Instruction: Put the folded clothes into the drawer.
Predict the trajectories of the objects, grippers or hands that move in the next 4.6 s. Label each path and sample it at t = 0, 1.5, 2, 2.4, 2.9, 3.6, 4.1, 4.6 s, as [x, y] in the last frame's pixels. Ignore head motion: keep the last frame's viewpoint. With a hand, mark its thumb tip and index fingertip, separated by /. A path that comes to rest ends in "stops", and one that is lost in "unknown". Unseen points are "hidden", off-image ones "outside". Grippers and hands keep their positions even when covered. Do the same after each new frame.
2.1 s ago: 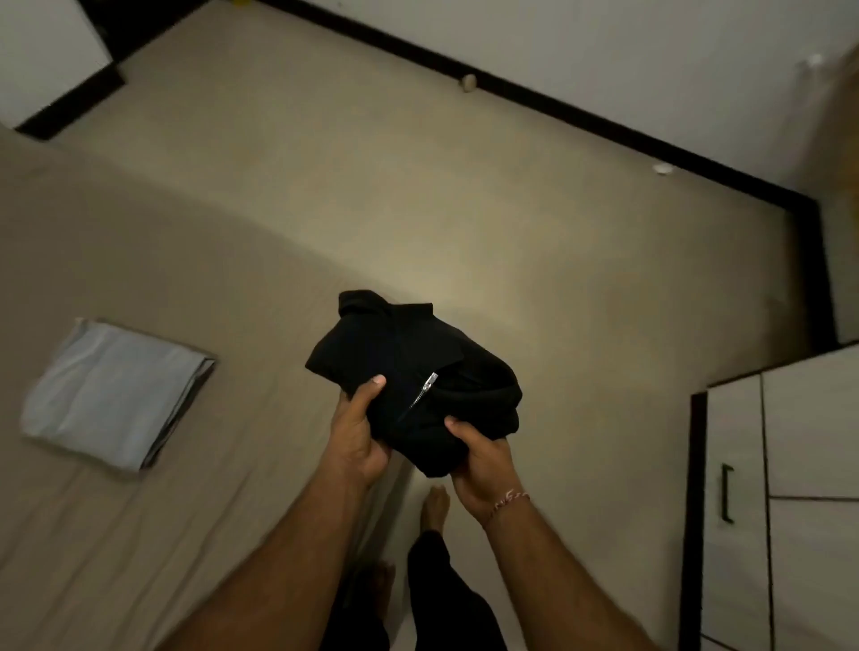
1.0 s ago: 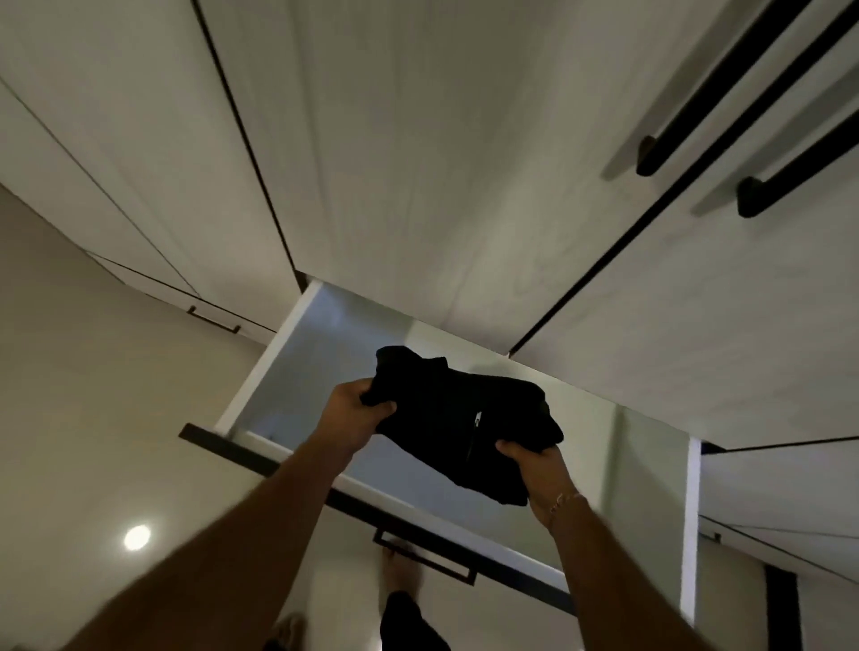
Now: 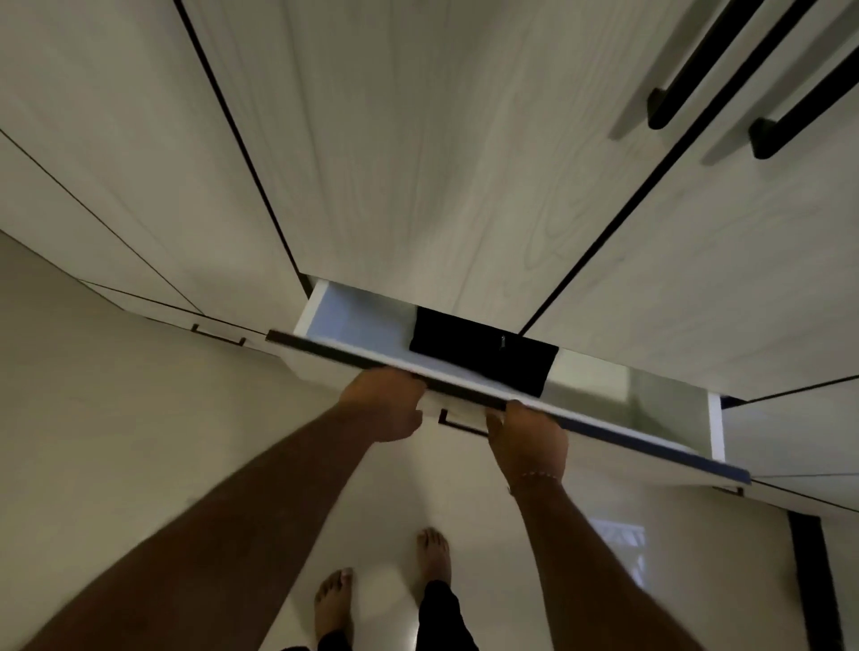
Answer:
white drawer with black handle: [507, 396] [497, 357] stops
white drawer with black handle: hidden [486, 393] [462, 450] [445, 495] stops
left hand: [420, 406]/[414, 387] [451, 417]/[453, 381] [408, 501]/[404, 479] [329, 533]/[316, 486] outside outside outside outside
right hand: [490, 418]/[507, 427] [450, 427]/[482, 398] [436, 505]/[441, 485] [357, 509]/[370, 473] outside outside outside outside

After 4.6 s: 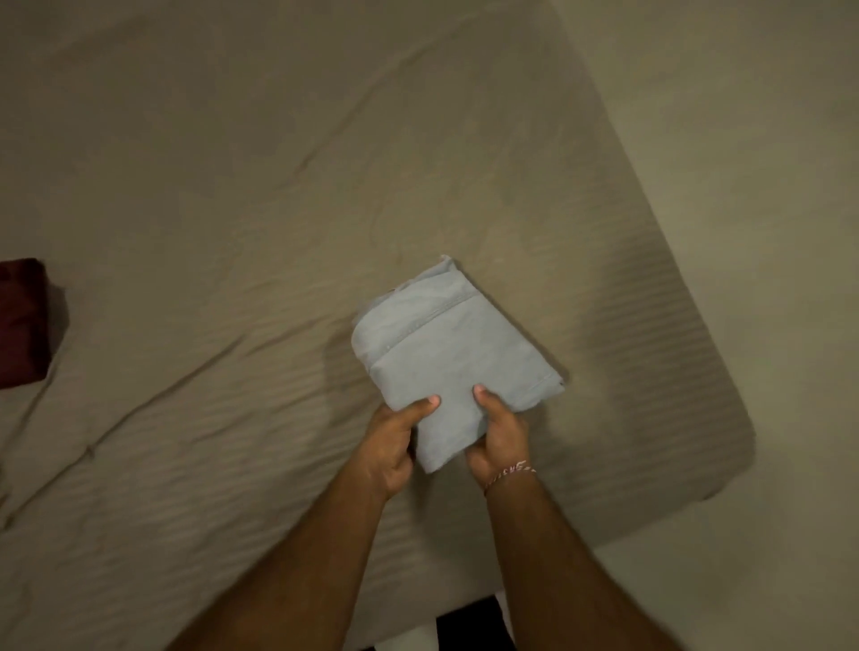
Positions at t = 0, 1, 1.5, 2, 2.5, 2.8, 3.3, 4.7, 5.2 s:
folded light grey trousers: [452, 360] outside outside outside outside outside hidden hidden hidden
left hand: [441, 399]/[438, 380] outside outside outside outside outside outside outside outside
right hand: [467, 389]/[467, 377] outside outside outside outside outside outside outside outside

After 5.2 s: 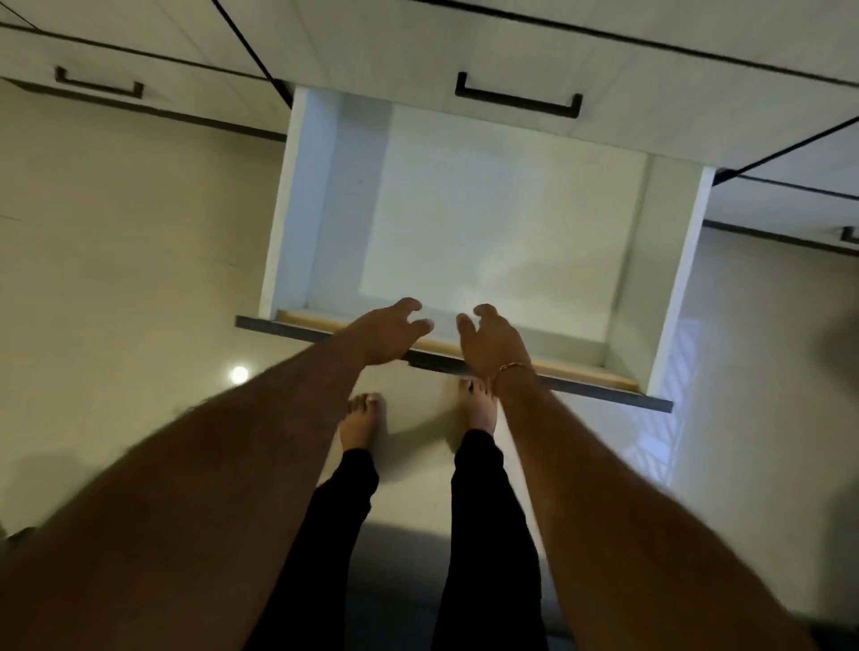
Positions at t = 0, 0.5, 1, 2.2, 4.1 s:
white drawer with black handle: [476, 255] [475, 308] stops
left hand: [433, 319]/[421, 308] [504, 474]/[514, 467] outside outside outside
right hand: [464, 313]/[476, 313] [686, 614]/[634, 566] outside outside outside

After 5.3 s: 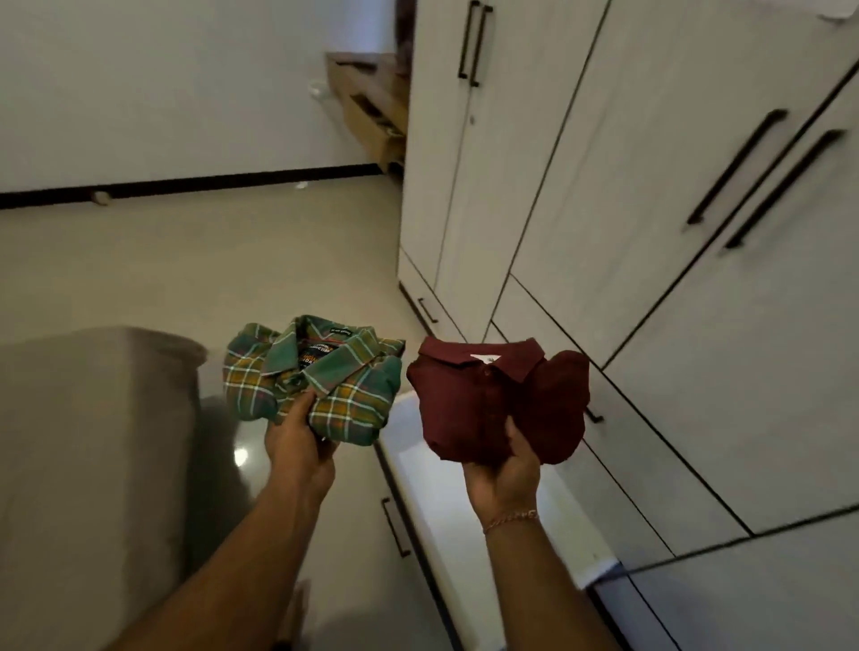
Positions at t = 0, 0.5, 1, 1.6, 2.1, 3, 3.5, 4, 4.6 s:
green plaid shirt: [314, 380] [416, 334] [453, 378] [480, 416] [480, 420] [478, 406] [478, 406] hidden hidden
maroon shirt: [499, 400] [515, 417] [510, 454] [516, 474] [510, 477] [510, 457] [510, 457] hidden hidden
left hand: [320, 388]/[306, 378] [415, 340]/[410, 333] [450, 382]/[449, 375] [480, 418]/[472, 414] [469, 441]/[489, 420] [472, 443]/[506, 414] [487, 571]/[557, 573] unknown
right hand: [501, 418]/[497, 398] [507, 431]/[515, 421] [501, 463]/[509, 460] [509, 476]/[515, 476] [501, 469]/[529, 485] [500, 461]/[536, 483] [485, 648]/outside unknown

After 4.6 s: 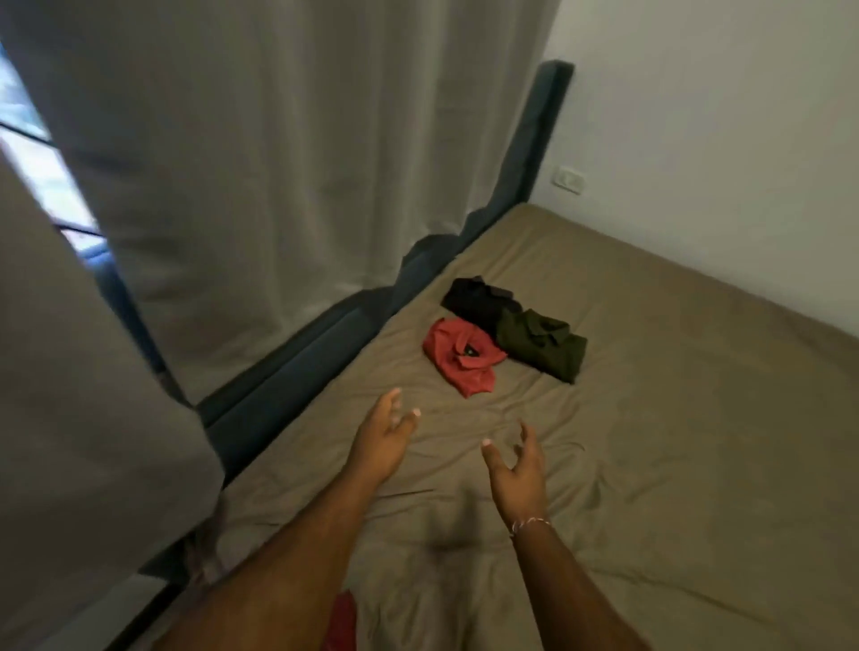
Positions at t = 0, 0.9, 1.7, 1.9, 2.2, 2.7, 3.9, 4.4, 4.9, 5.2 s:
coral red shirt: [463, 354] [468, 350] [557, 398] [630, 478] [603, 536] [459, 519] [403, 483] [383, 461] [382, 471] [384, 454]
olive green shirt: [541, 344] [541, 344] [658, 474] outside outside outside outside stops
left hand: [417, 419]/[401, 399] [467, 351]/[465, 356] [554, 401]/[561, 395] [621, 478]/[634, 475] [591, 522]/[593, 517] [414, 508]/[417, 500] [363, 501]/[352, 446] [354, 459]/[351, 451] [341, 449]/[344, 445] [322, 421]/[328, 414]
right hand: [482, 445]/[520, 426] [531, 347]/[529, 353] [647, 474]/[655, 473] [769, 648]/outside outside outside [485, 513]/[495, 516] [417, 476]/[422, 472] [429, 497]/[439, 495] [450, 477]/[462, 471]

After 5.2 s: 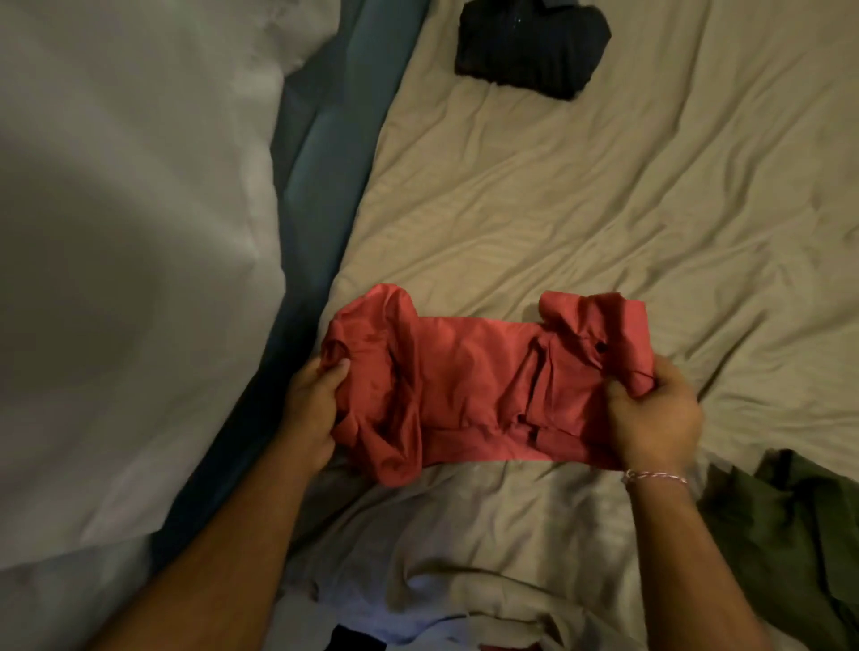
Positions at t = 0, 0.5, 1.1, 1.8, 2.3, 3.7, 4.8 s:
coral red shirt: [483, 387] [400, 384] [457, 396] [548, 406] outside outside outside
olive green shirt: [795, 544] [795, 544] [795, 544] [805, 545] outside outside outside
left hand: [349, 363]/[353, 346] [329, 367]/[334, 352] [437, 380]/[417, 381] [536, 407]/[546, 392] outside outside outside
right hand: [614, 382]/[629, 362] [436, 416]/[436, 382] [602, 479]/[605, 474] outside outside outside outside

